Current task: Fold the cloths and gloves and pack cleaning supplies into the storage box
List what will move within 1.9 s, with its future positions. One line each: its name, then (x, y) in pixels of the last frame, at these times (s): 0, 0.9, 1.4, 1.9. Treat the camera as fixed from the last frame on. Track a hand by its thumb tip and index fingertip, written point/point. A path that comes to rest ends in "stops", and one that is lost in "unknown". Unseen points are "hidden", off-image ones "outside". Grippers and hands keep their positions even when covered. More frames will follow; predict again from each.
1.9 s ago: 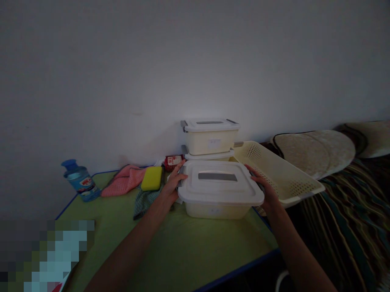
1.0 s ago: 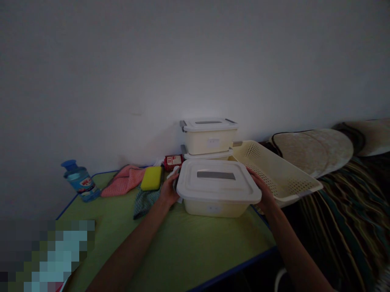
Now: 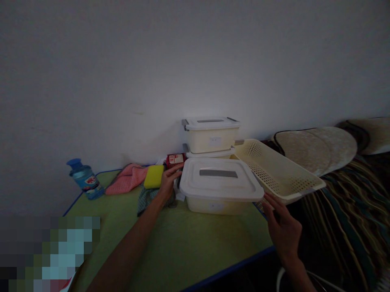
white box lid with grey handle: (219, 178) (228, 164) (222, 133) (216, 123)
left hand: (182, 172)/(182, 164) (190, 174)/(187, 152) unknown
right hand: (264, 202)/(261, 193) (262, 190)/(274, 177) (252, 150)/(260, 144) (240, 129)/(245, 125)

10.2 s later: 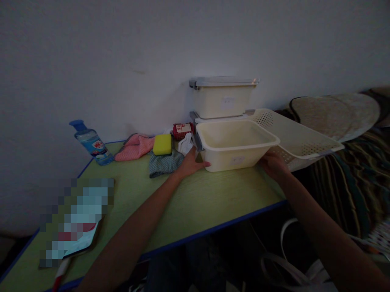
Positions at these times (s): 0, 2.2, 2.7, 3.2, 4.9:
grey-green cloth: (165, 164) (157, 170) (159, 158) (160, 147) (154, 135)
white wipe cloth: (185, 144) (175, 158) (172, 147) (168, 147) (162, 143)
pink cloth: (135, 147) (135, 147) (135, 147) (135, 147) (155, 163)
yellow and green sponge: (162, 144) (139, 140) (131, 146) stops
left hand: (210, 163)/(203, 143) (159, 154)/(159, 149) unknown
right hand: (256, 150)/(253, 150) (176, 149)/(178, 152) (177, 144)/(178, 143) (164, 165)/(162, 149) (163, 169)/(156, 162)

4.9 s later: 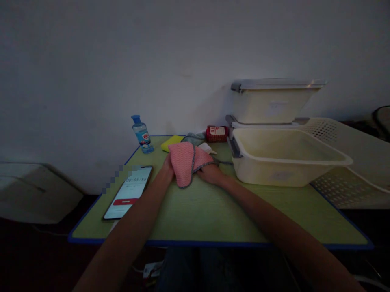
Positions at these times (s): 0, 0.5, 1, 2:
pink cloth: (187, 161) (179, 155) (174, 157) (206, 170)

